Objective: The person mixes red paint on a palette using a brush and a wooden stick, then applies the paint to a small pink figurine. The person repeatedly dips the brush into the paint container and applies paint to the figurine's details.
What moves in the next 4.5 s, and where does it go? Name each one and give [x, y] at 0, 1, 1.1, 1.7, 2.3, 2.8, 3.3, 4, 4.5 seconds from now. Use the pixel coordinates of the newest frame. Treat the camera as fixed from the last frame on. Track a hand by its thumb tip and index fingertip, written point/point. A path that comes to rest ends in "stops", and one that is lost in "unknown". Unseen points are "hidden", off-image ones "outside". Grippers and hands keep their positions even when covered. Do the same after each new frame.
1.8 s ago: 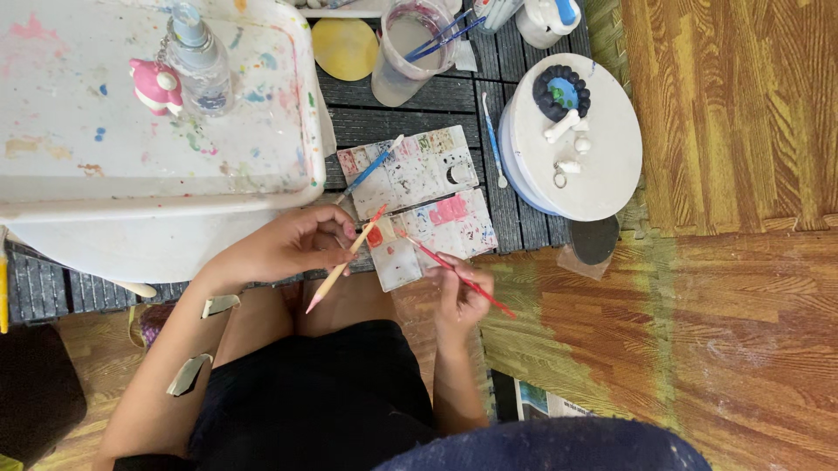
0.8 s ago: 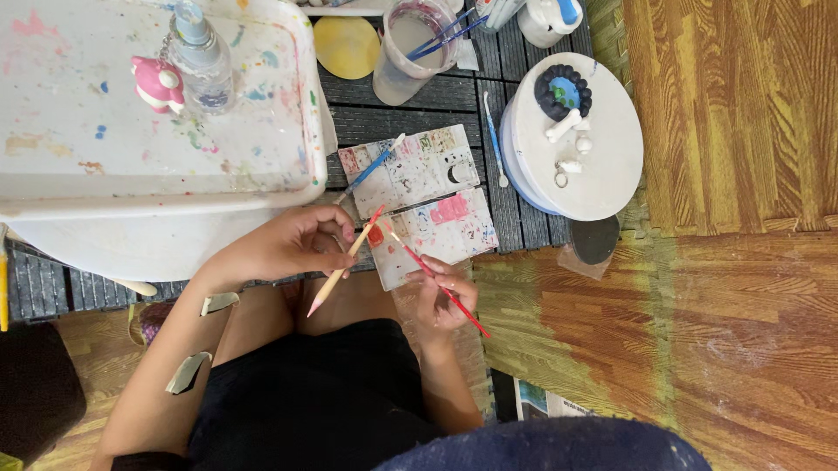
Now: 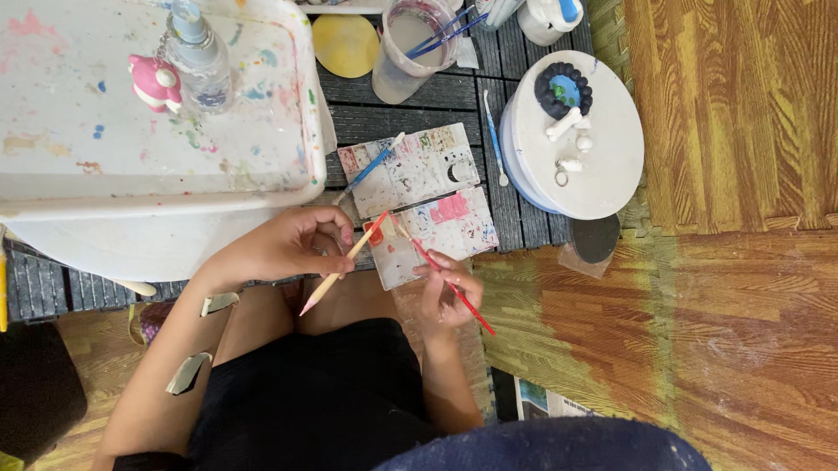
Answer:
red paintbrush: [445, 279] [448, 292] [436, 294] [437, 298] [454, 283] [428, 274] [431, 269] [429, 276] [420, 271]
pointed wooden stick: [343, 264] [339, 267] [338, 267] [334, 266] [338, 261] [351, 221] [350, 223] [341, 237] [341, 237]
left hand: [346, 269]/[347, 250] [346, 276]/[346, 251] [346, 275]/[346, 251] [347, 279]/[346, 251] [347, 261]/[348, 246] [346, 237]/[339, 224] [344, 238]/[340, 215] [231, 271]/[228, 259] [243, 256]/[251, 252]
right hand: [433, 272]/[447, 271] [438, 283]/[454, 284] [430, 288]/[446, 289] [425, 287]/[440, 289] [445, 273]/[456, 277] [412, 264]/[421, 264] [420, 260]/[426, 261] [415, 266]/[414, 259] [410, 260]/[408, 256]

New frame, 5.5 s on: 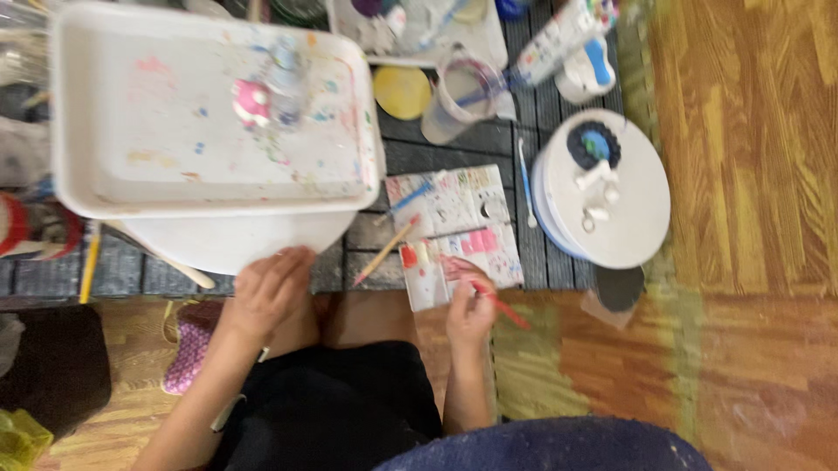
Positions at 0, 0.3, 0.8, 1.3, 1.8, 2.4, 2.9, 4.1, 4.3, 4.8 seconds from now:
red paintbrush: [484, 292] [383, 173] [364, 146] [362, 143] [358, 140] [383, 177] [421, 212] [352, 244] [400, 238] [412, 292]
red paint jar: [33, 228] [33, 228] [33, 228] [33, 228] [33, 228] [33, 228] [33, 228] [12, 218] [29, 273] [327, 300]
white jar lid with red inside: hidden outside outside outside outside outside outside outside outside [355, 302]
paint-stained white tray: [216, 114] [216, 114] [216, 114] [216, 114] [216, 114] [210, 117] [188, 134] [175, 126] stops
left hand: [300, 268]/[309, 254] [315, 268]/[318, 252] [318, 273]/[322, 252] [318, 272]/[321, 252] [317, 272]/[320, 251] [313, 274]/[317, 253] [332, 274]/[330, 244] [34, 221]/outside [61, 267]/outside [354, 322]/[337, 263]
right hand: [460, 276]/[460, 272] [387, 179]/[383, 172] [364, 141]/[361, 135] [360, 136]/[357, 130] [362, 137]/[357, 130] [378, 174]/[373, 165] [412, 207]/[411, 204] [333, 241]/[314, 243] [393, 242]/[371, 238] [351, 315]/[397, 279]

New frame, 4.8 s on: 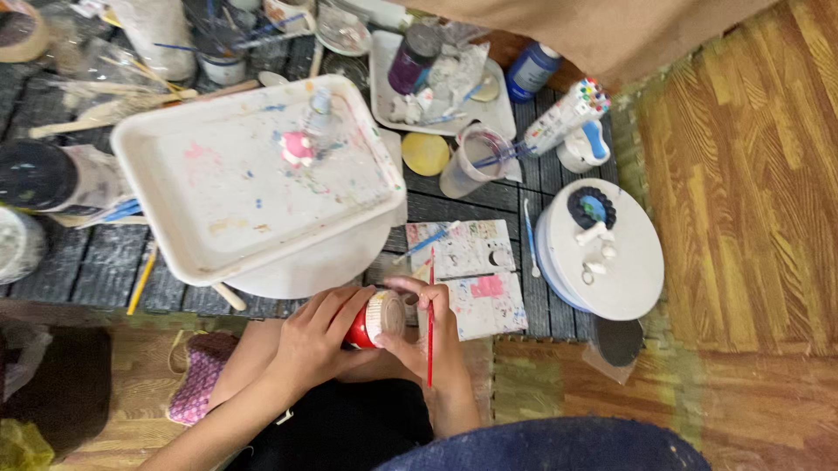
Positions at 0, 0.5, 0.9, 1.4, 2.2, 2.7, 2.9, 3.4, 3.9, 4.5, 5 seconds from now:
red paintbrush: [431, 318] [443, 339] [462, 331] [429, 320] [441, 297] [387, 302] [419, 307] [414, 333] [360, 326] [397, 306] [463, 291]
red paint jar: [351, 326] [343, 369] [344, 360] [328, 357] [315, 346] [259, 296] [256, 291] [300, 303] [315, 307] [323, 305] [325, 298]
white jar lid with red inside: [385, 318] [394, 353] [397, 337] [381, 337] [394, 291] [350, 268] stops
left hand: [377, 344]/[369, 287] [371, 367]/[386, 354] [369, 334]/[395, 349] [355, 326]/[380, 346] [317, 330]/[356, 334] [282, 335]/[269, 261] [299, 323]/[262, 256] [331, 319]/[299, 268] [337, 317]/[316, 269] [340, 317]/[319, 267] [343, 310]/[324, 262]
right hand: [376, 335]/[419, 305] [401, 377]/[431, 341] [409, 349]/[432, 311] [390, 358]/[416, 320] [387, 310]/[427, 281] [347, 304]/[393, 277] [399, 290]/[407, 271] [403, 326]/[410, 323] [328, 316]/[334, 304] [384, 296]/[379, 298] [486, 287]/[470, 290]

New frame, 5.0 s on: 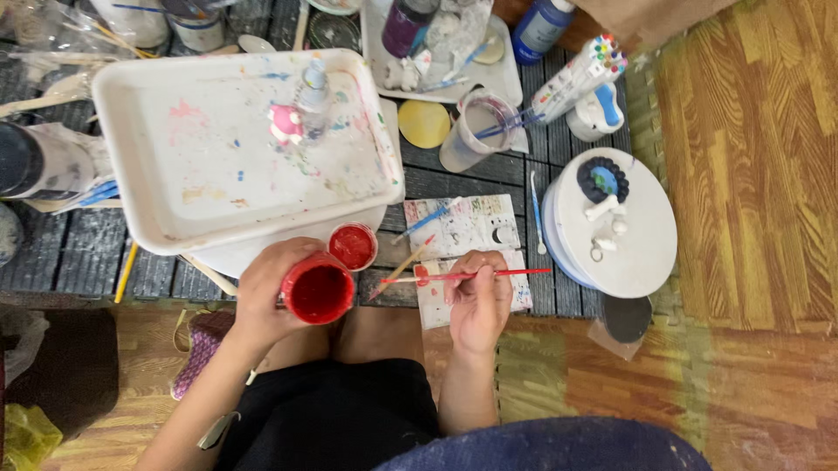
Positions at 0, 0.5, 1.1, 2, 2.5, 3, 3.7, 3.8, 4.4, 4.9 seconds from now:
red paintbrush: [465, 275] [492, 320] [477, 319] [481, 327] [482, 309] [470, 311] [485, 311] [485, 312] [477, 324] [476, 325]
red paint jar: [317, 289] [298, 274] [294, 275] stops
left hand: [338, 298]/[313, 250] [340, 289]/[296, 233] [337, 288]/[292, 235] [338, 290]/[292, 240] [338, 292]/[294, 239] [338, 291]/[296, 240] [338, 293]/[292, 241] [339, 294]/[291, 240] stops
right hand: [489, 270]/[472, 273] [499, 321]/[495, 316] [476, 319]/[477, 313] [471, 322]/[474, 320] [482, 311]/[487, 307] [462, 308]/[467, 304] [486, 314]/[490, 308] [484, 315]/[489, 309] [470, 325]/[477, 322] [470, 326]/[478, 324]

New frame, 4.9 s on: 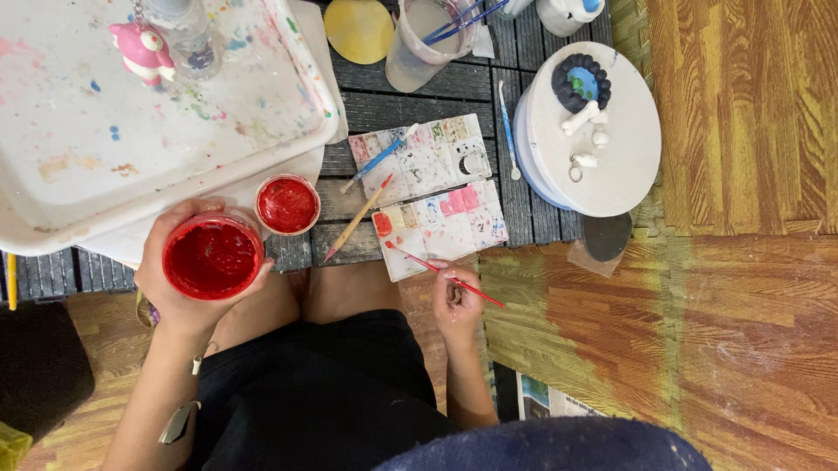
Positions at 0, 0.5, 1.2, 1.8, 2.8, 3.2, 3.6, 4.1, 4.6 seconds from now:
red paint jar: [212, 256] [208, 252] [209, 251] [208, 251] [224, 234] [241, 216] stops
left hand: [275, 265]/[193, 209] [270, 264]/[191, 207] [271, 265]/[206, 204] [270, 264]/[207, 204] [279, 250]/[209, 193] [292, 238]/[225, 180] stops

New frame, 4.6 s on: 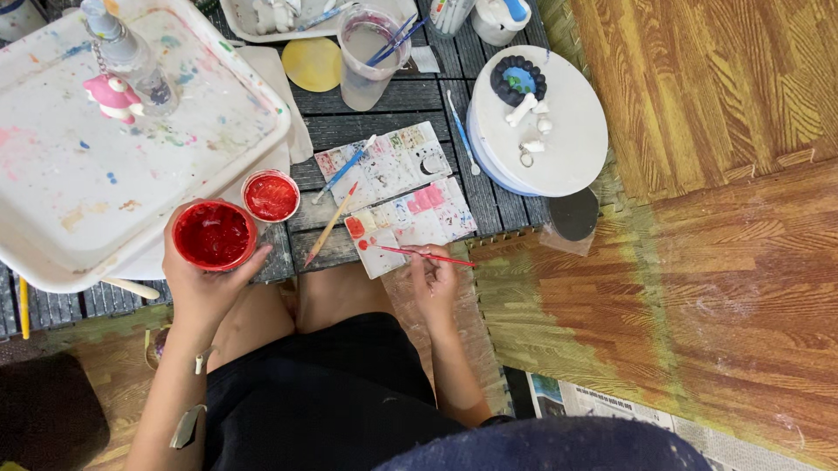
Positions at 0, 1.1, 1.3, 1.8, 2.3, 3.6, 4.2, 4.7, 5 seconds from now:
red paintbrush: [422, 254] [419, 259] [412, 255] [406, 252] [413, 253] [361, 229] [272, 275] [268, 260] [285, 246]
red paint jar: [213, 235] [209, 240] [210, 240] [210, 241] [209, 241] [215, 245] [225, 254] stops
left hand: [268, 249]/[201, 206] [264, 251]/[202, 210] [264, 252]/[205, 210] [264, 252]/[205, 210] [263, 250]/[203, 210] [260, 260]/[202, 216] [259, 269]/[202, 222] stops
right hand: [414, 256]/[419, 250] [414, 265]/[422, 261] [404, 257]/[412, 253] [395, 252]/[403, 248] [408, 257]/[416, 251] [362, 229]/[370, 224] [240, 264]/[249, 262] [241, 251]/[247, 249] [264, 241]/[273, 236]

